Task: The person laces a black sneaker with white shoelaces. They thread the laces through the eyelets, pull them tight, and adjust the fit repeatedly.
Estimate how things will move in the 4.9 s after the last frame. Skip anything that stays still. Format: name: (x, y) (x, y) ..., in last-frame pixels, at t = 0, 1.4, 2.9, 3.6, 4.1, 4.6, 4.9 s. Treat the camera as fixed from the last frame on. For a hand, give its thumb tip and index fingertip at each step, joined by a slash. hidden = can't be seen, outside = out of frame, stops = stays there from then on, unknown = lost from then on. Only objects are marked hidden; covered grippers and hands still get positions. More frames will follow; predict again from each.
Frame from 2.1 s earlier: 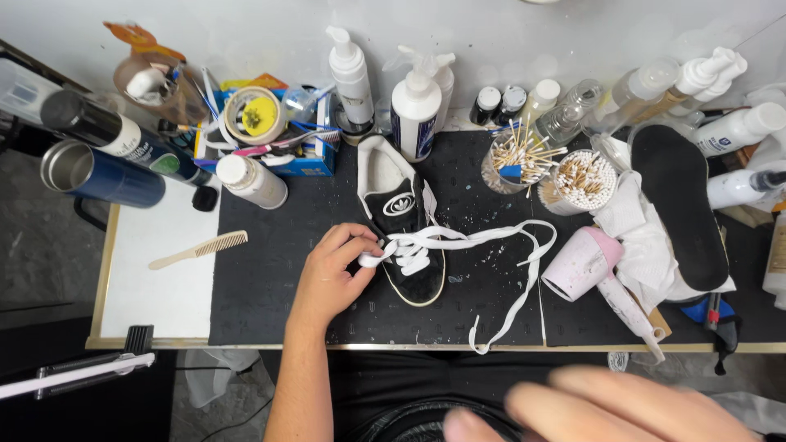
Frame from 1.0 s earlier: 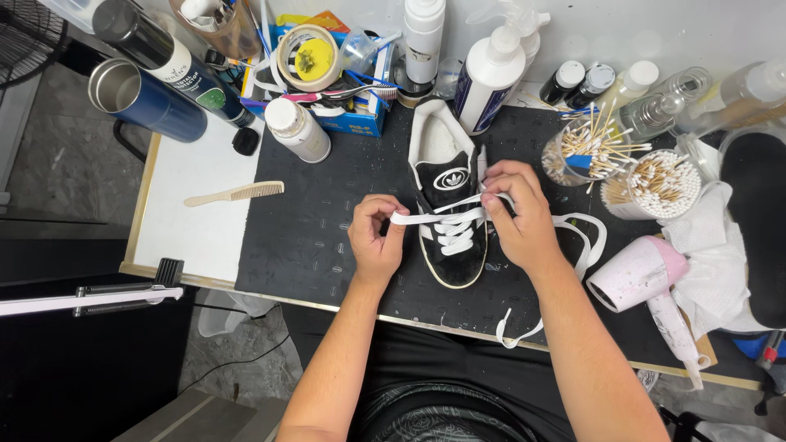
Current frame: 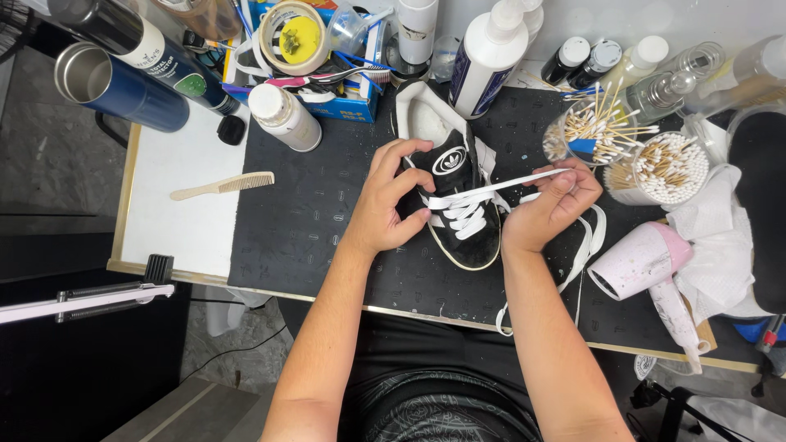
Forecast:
white flat shoelace: (465, 206) (454, 212) (458, 223) (463, 219) stops
left hand: (427, 217)/(425, 192) (449, 163)/(441, 137) (439, 222)/(464, 144) (446, 197)/(462, 138) (455, 177)/(464, 144) (452, 172)/(443, 152) (449, 174)/(449, 139)
right hand: (571, 176)/(567, 172) (467, 199)/(479, 184) (487, 185)/(496, 188) (491, 185)/(502, 190) (501, 196)/(506, 201) stops

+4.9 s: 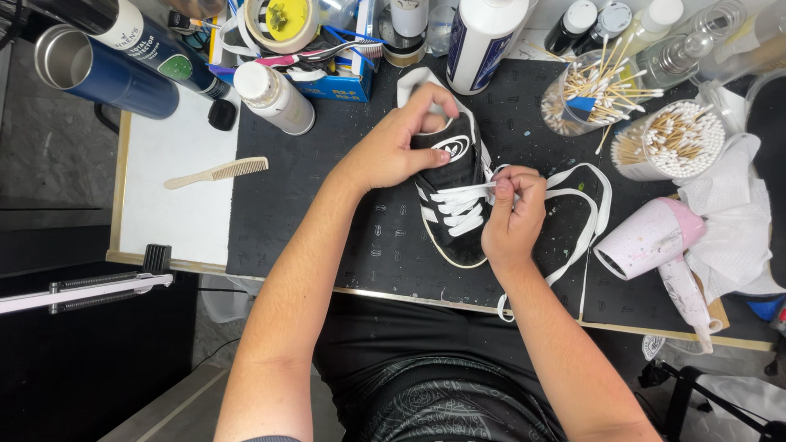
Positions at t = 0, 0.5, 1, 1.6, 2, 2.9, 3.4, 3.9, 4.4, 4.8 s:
left hand: (444, 158)/(442, 121) (440, 145)/(431, 100) (452, 213)/(466, 187) (238, 199)/(227, 189) (281, 199)/(268, 192) (429, 205)/(436, 193) (436, 200)/(451, 189) (463, 193)/(467, 180) (464, 190)/(467, 172) (464, 186)/(466, 173)
right hand: (504, 180)/(507, 187) (501, 177)/(501, 186) (477, 201)/(493, 205) (516, 326)/(521, 292) (500, 309)/(502, 295) (523, 292)/(527, 277) (555, 293)/(548, 279) (514, 193)/(523, 191) (483, 181)/(496, 175) (477, 181)/(494, 166)

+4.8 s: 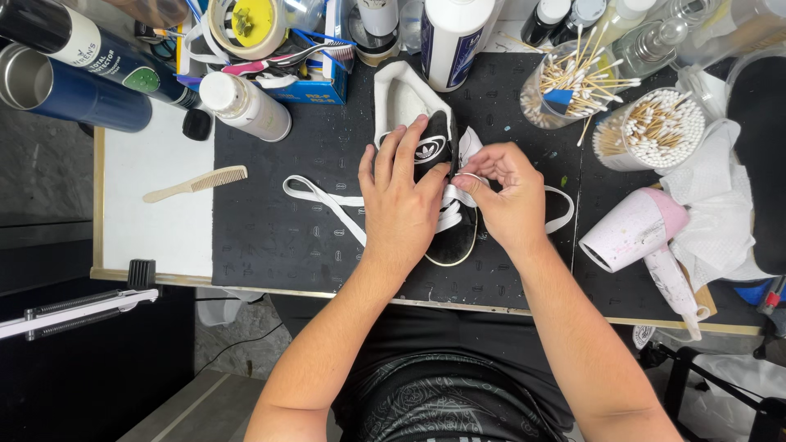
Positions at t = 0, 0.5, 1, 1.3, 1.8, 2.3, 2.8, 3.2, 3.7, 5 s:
white flat shoelace: (451, 203) (442, 206) (441, 204) (441, 206) (444, 207) (446, 207) (435, 207) (436, 207) (435, 206) (430, 210)
left hand: (443, 184)/(443, 171) (416, 185)/(414, 180) (35, 262)/(36, 273) (178, 221)/(164, 212) (412, 214)/(406, 220) (437, 214)/(412, 191) (394, 162)/(392, 167) (379, 148)/(386, 159) (351, 158)/(351, 193) (326, 200)/(305, 185)
right hand: (456, 178)/(473, 161) (458, 169)/(451, 163) (458, 166)/(457, 164) (457, 166)/(452, 164) (475, 175)/(455, 161) (471, 175)/(454, 163) (473, 183)/(456, 171) (466, 178)/(453, 175) (456, 179)/(453, 172) (453, 192)/(444, 177)

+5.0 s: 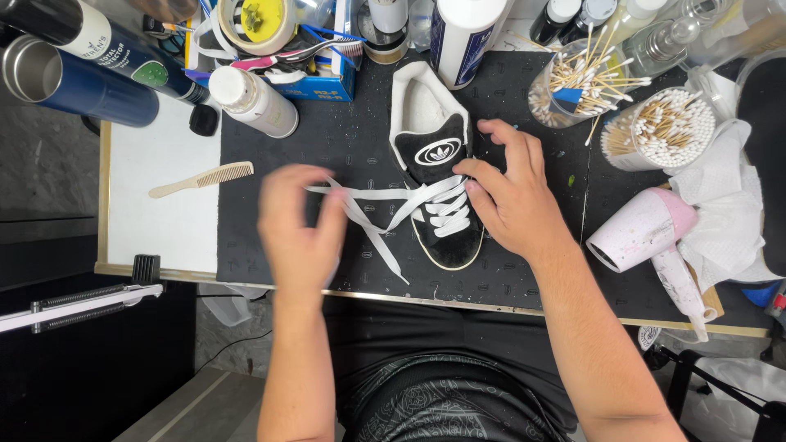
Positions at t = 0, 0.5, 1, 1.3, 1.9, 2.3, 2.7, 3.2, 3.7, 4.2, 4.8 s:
white flat shoelace: (446, 204) (449, 199) (446, 203) (464, 198) (462, 208) (467, 203) (467, 208) (456, 212) stops
left hand: (342, 191)/(321, 175) (422, 219)/(405, 203) (349, 215)/(355, 181) (235, 187)/(238, 164) (362, 233)/(377, 236) (464, 212)/(453, 180) (445, 186)/(459, 100) (440, 184)/(442, 124) (433, 193)/(438, 144) (438, 192)/(438, 147) (446, 191)/(429, 179)
right hand: (467, 187)/(459, 171) (433, 221)/(424, 207) (514, 174)/(520, 169) (532, 176)/(531, 170) (495, 246)/(497, 212) (488, 219)/(481, 209) (481, 180)/(481, 173) (473, 194)/(472, 178) (468, 189)/(462, 186) (476, 190)/(466, 185) (463, 191)/(460, 183)

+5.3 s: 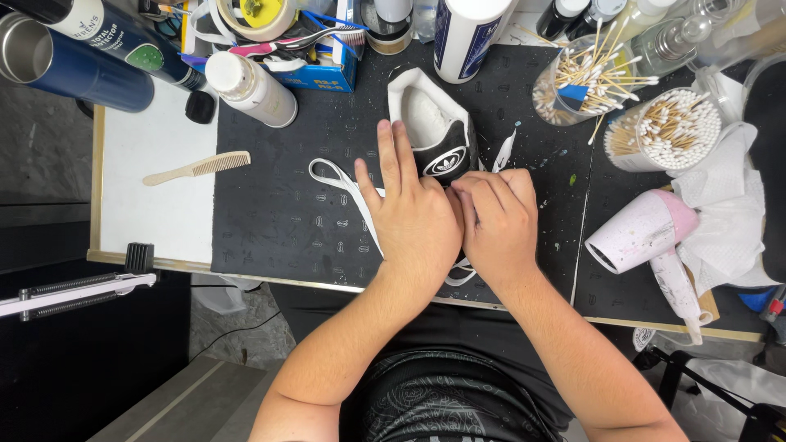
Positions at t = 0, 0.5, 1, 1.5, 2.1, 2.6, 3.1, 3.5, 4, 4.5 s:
black sneaker with white stripes: (445, 173) (448, 170) (450, 165) (451, 176) (453, 175) stops
left hand: (451, 197)/(428, 201) (448, 190)/(433, 190) (462, 163)/(463, 96) (463, 145)/(452, 126) (443, 191)/(434, 178) (463, 200)/(452, 198) (239, 225)/(249, 212) (48, 248)/(46, 240) (447, 217)/(427, 219) (394, 199)/(387, 188)
right hand: (461, 190)/(458, 185) (467, 191)/(463, 182) (472, 191)/(469, 180) (455, 201)/(457, 192) (477, 192)/(481, 178) (482, 189)/(479, 179) (493, 167)/(483, 145) (503, 166)/(483, 139) (503, 168)/(486, 139) (498, 166)/(489, 141)

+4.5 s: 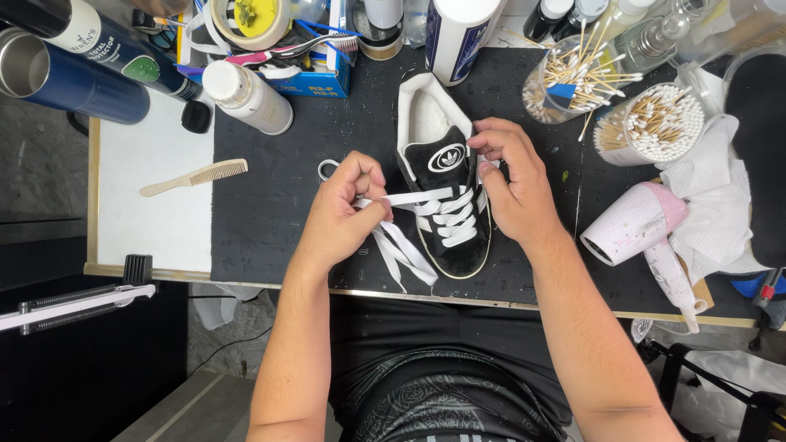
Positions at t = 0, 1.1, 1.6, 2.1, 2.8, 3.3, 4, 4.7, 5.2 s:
white flat shoelace: (451, 214) (435, 221) (433, 220) (438, 223) (431, 222) (452, 208) (453, 203) (454, 198) (457, 196)
left hand: (385, 201)/(378, 191) (399, 210)/(389, 202) (402, 202)/(397, 198) (414, 210)/(408, 207) (413, 198)/(415, 180) (412, 191)/(414, 181) (417, 193)/(419, 177) (422, 185)/(418, 183) (424, 184)/(414, 189)
right hand: (484, 165)/(474, 142) (452, 213)/(443, 204) (434, 202)/(425, 190) (429, 204)/(424, 191) (424, 192)/(425, 185) (612, 125)/(617, 125) unknown

